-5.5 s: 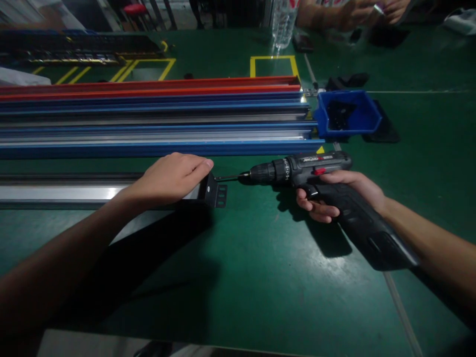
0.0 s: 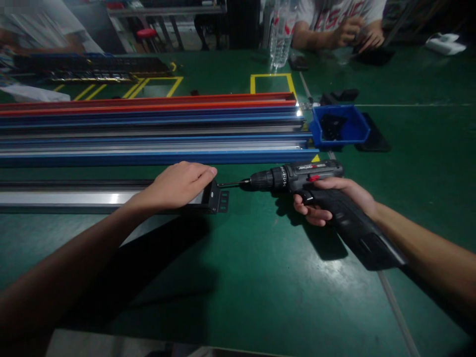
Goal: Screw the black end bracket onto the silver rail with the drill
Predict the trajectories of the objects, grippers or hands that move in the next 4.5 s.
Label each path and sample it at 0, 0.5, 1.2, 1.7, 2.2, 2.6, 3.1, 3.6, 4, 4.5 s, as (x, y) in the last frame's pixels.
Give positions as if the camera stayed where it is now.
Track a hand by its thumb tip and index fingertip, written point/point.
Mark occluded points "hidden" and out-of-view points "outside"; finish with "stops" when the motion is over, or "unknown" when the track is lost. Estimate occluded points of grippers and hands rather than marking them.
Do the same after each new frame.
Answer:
right hand: (314, 183)/(298, 199) (314, 183)/(299, 199) (314, 184)/(299, 198) (315, 185)/(299, 200) (314, 185)/(300, 198) (315, 184)/(299, 199) (315, 184)/(298, 199) (314, 183)/(298, 200) (320, 189)/(298, 203) (316, 197)/(302, 209)

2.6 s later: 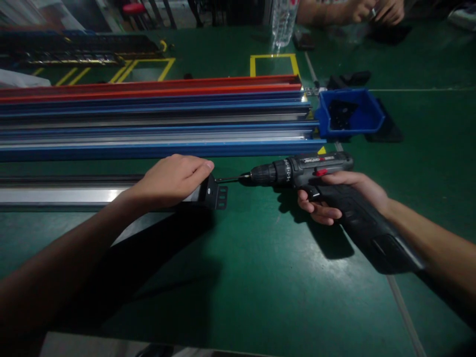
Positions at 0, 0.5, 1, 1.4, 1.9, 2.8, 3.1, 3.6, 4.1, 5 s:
black cordless drill: (325, 178) (326, 179) (327, 179) (328, 181) (332, 185) stops
right hand: (323, 179)/(305, 195) (323, 178)/(303, 196) (323, 178)/(303, 197) (329, 185)/(304, 199) (324, 193)/(308, 206) (328, 195)/(313, 209) (330, 196)/(313, 208) (329, 197)/(311, 209) (329, 197)/(312, 209) (323, 195)/(307, 207)

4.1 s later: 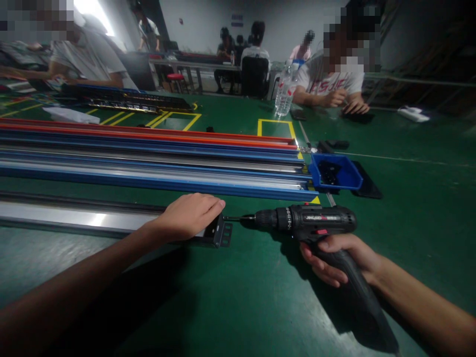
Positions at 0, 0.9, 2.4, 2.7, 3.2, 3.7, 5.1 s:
right hand: (323, 247)/(309, 257) (317, 244)/(304, 254) (318, 244)/(310, 257) (318, 244)/(311, 258) (319, 245)/(308, 257) (319, 244)/(309, 257) (316, 240)/(302, 252)

